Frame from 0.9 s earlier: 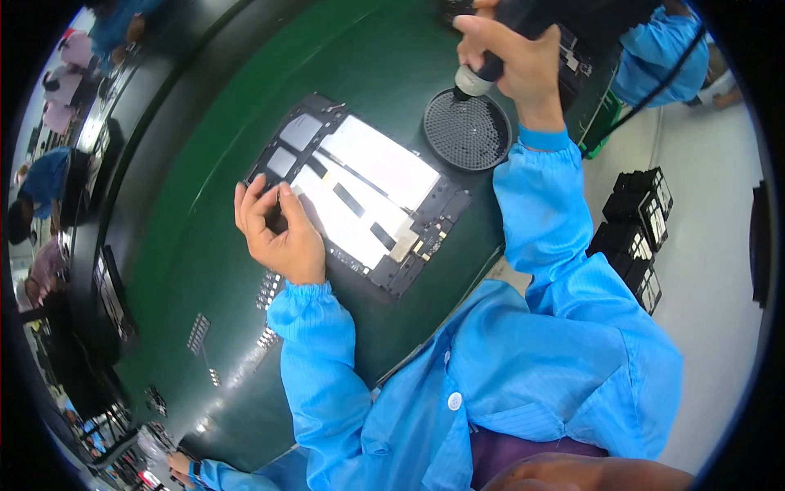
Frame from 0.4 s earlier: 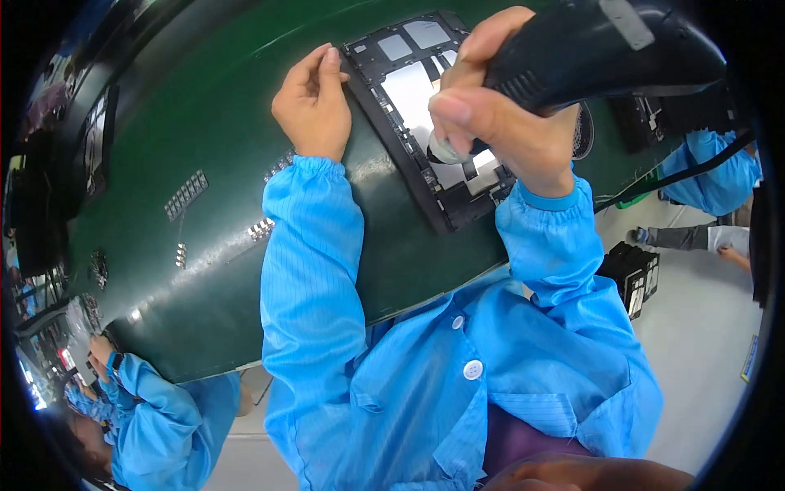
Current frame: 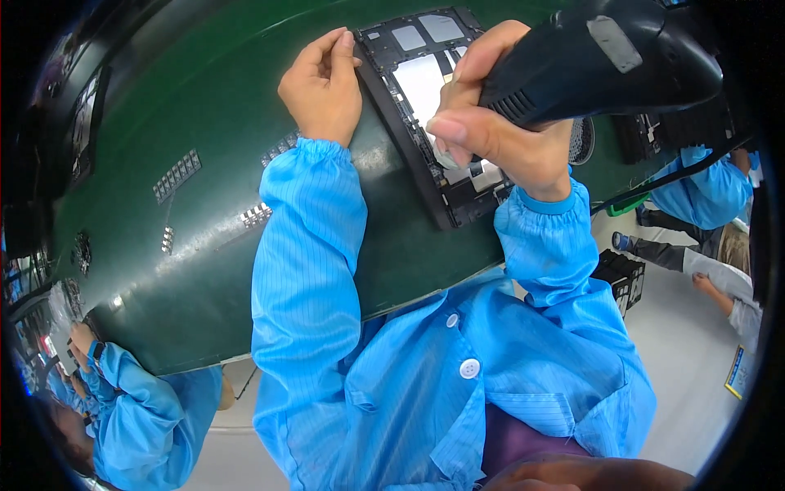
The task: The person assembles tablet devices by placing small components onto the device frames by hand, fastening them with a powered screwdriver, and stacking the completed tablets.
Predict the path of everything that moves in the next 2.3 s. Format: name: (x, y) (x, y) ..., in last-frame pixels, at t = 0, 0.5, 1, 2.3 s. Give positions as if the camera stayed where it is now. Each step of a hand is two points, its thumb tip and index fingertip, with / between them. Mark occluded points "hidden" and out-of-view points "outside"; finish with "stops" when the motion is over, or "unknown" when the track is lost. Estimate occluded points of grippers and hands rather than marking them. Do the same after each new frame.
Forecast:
black powered screwdriver: (577, 71) (575, 124) (633, 78) (604, 191)
black tablet frame with silver panels: (442, 110) (442, 110) (437, 100) (609, 83)
left hand: (347, 38)/(344, 33) (316, 75)/(326, 63) (464, 224)/(474, 191) (621, 141)/(632, 123)
right hand: (433, 126)/(457, 66) (413, 173)/(446, 122) (514, 87)/(538, 42) (585, 300)/(572, 267)

